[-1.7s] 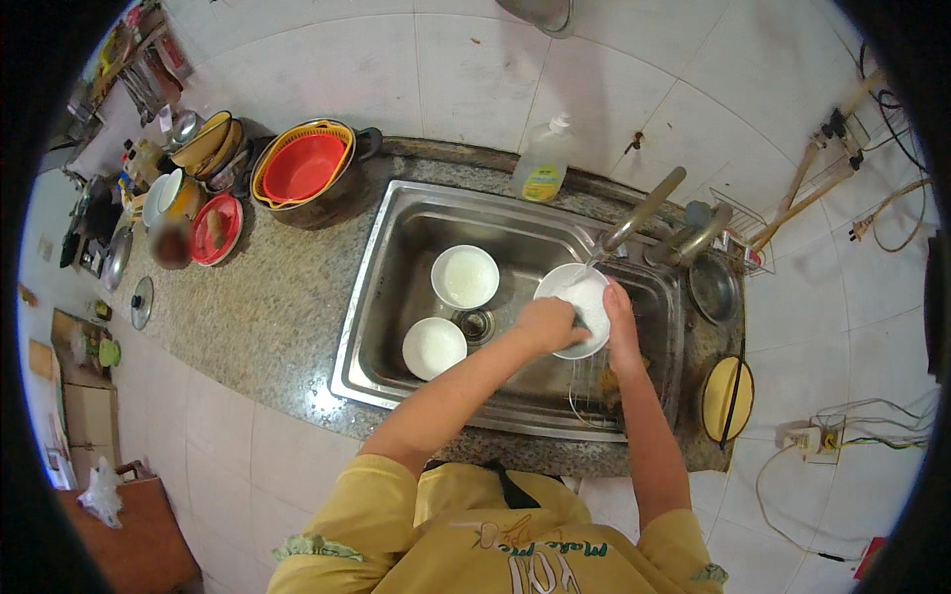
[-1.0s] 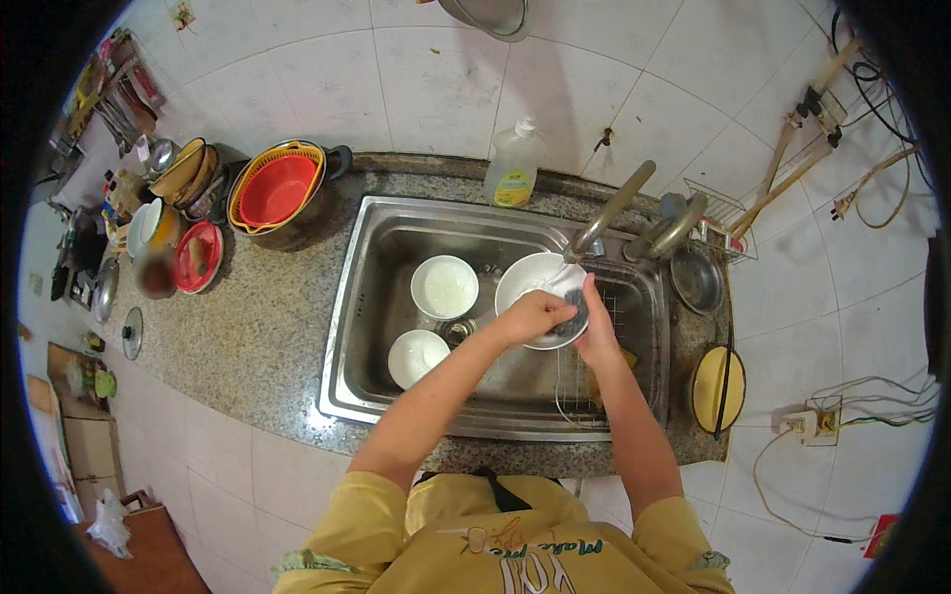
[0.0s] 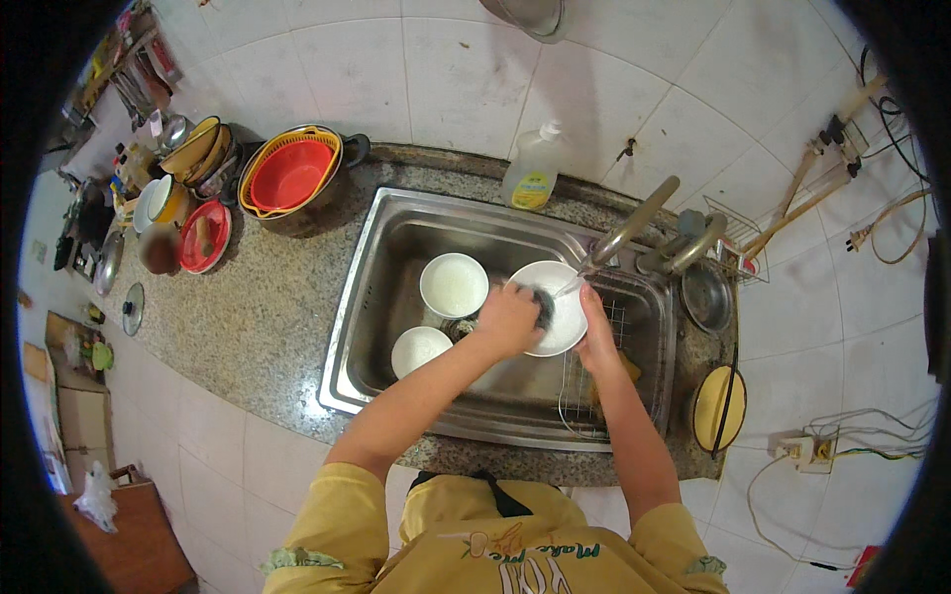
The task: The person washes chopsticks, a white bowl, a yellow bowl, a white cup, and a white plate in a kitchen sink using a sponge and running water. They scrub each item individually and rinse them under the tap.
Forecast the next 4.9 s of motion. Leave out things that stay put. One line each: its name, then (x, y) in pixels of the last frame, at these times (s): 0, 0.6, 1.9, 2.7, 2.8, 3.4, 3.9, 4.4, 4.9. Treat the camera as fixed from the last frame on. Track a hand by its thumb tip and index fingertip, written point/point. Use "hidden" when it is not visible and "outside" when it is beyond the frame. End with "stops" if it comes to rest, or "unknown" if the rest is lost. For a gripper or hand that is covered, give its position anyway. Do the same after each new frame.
white bowl with blue flower pattern: (547, 307) (538, 324) (544, 301) (548, 290) (547, 290) (546, 312) (541, 280) (538, 291) (534, 290)
steel wool scourer: (538, 307) (545, 280) (520, 305) (536, 325) (534, 322) (536, 327) (537, 331) (526, 321) (515, 310)
left hand: (541, 331)/(535, 314) (550, 293)/(559, 272) (524, 286)/(514, 282) (534, 304)/(539, 310) (532, 303)/(535, 307) (546, 288)/(562, 265) (536, 307)/(537, 309) (517, 288)/(534, 261) (519, 288)/(513, 295)
right hand: (590, 286)/(573, 281) (560, 315)/(563, 288) (567, 305)/(569, 267) (575, 306)/(579, 281) (573, 307)/(576, 285) (566, 301)/(563, 286) (559, 303)/(558, 300) (556, 313)/(564, 298) (568, 311)/(578, 290)

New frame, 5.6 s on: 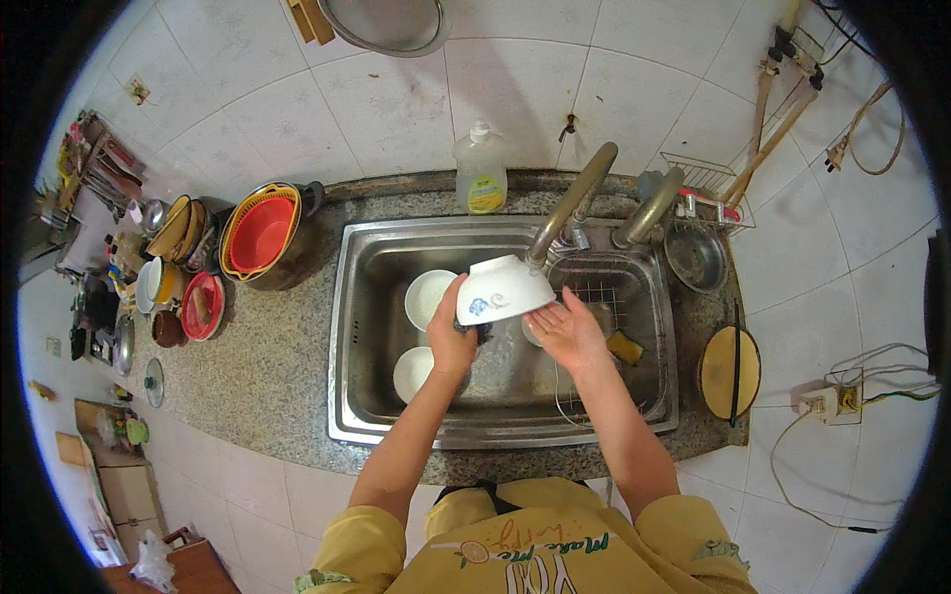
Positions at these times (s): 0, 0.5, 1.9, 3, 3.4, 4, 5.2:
white bowl with blue flower pattern: (504, 291) (539, 305) (543, 294) (538, 317) (529, 299) (540, 308) (545, 296)
steel wool scourer: (481, 308) (469, 302) (495, 303) (494, 312) (494, 315) (546, 293) (525, 298)
left hand: (470, 318)/(465, 279) (479, 289)/(462, 275) (484, 284)/(506, 273) (543, 286)/(536, 262) (492, 313)/(482, 290) (550, 310)/(552, 279) (515, 319)/(525, 287)
right hand: (564, 288)/(538, 295) (566, 283)/(553, 290) (595, 272)/(573, 271) (551, 280)/(536, 286) (572, 283)/(555, 280) (569, 276)/(553, 296) (587, 266)/(567, 272)

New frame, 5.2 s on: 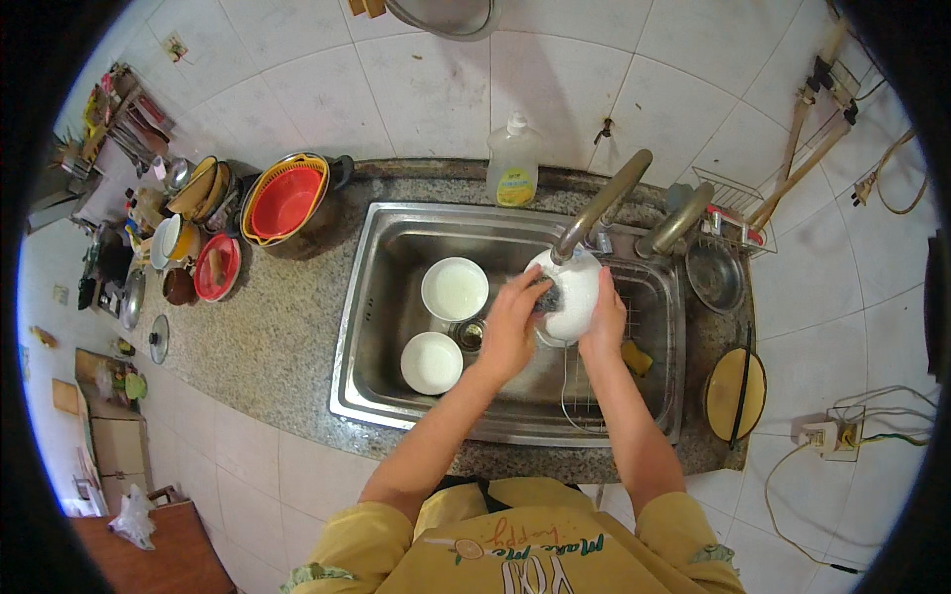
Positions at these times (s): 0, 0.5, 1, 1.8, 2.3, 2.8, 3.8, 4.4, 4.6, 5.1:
white bowl with blue flower pattern: (563, 294) (568, 293) (567, 288) (555, 302) (550, 285) (532, 312) (540, 321) (545, 299) (539, 284) (528, 271)
steel wool scourer: (544, 294) (532, 274) (561, 316) (527, 252) (515, 327) (523, 320) (537, 310) (517, 314) (540, 328) (508, 301)
left hand: (532, 313)/(546, 283) (533, 282)/(528, 253) (555, 336)/(567, 318) (528, 248)/(527, 240) (538, 311)/(532, 286) (507, 367)/(524, 346) (534, 329)/(531, 300) (519, 315)/(513, 319) (537, 318)/(549, 330) (489, 288)/(492, 251)
right hand: (609, 269)/(588, 274) (605, 264)/(586, 271) (615, 266)/(592, 268) (593, 273)/(579, 295) (583, 281)/(564, 271) (563, 278)/(540, 286) (566, 292)/(558, 287) (569, 306)/(574, 263) (569, 304)/(577, 255) (549, 285)/(556, 269)

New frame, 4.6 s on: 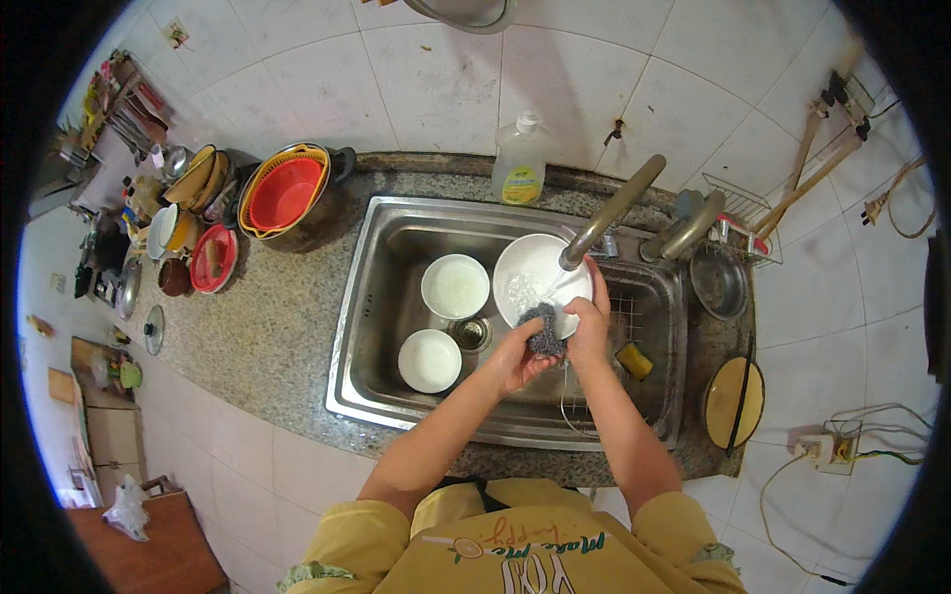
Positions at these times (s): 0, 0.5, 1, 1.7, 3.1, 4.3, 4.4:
white bowl with blue flower pattern: (542, 285) (531, 272) (518, 284) (544, 287) (530, 316) (538, 289) (532, 289)
steel wool scourer: (542, 330) (511, 302) (477, 272) (453, 289) stops
left hand: (539, 320)/(550, 332) (492, 288)/(496, 250) (486, 280)/(473, 255) (512, 280)/(520, 271) (521, 316)/(532, 300) (508, 320)/(509, 324) (490, 309)/(483, 302)
right hand: (573, 307)/(583, 257) (552, 287)/(560, 270) (559, 297)/(566, 270) (559, 301)/(569, 290) (557, 304)/(563, 296) (533, 293)/(532, 291) (547, 294)/(549, 284)

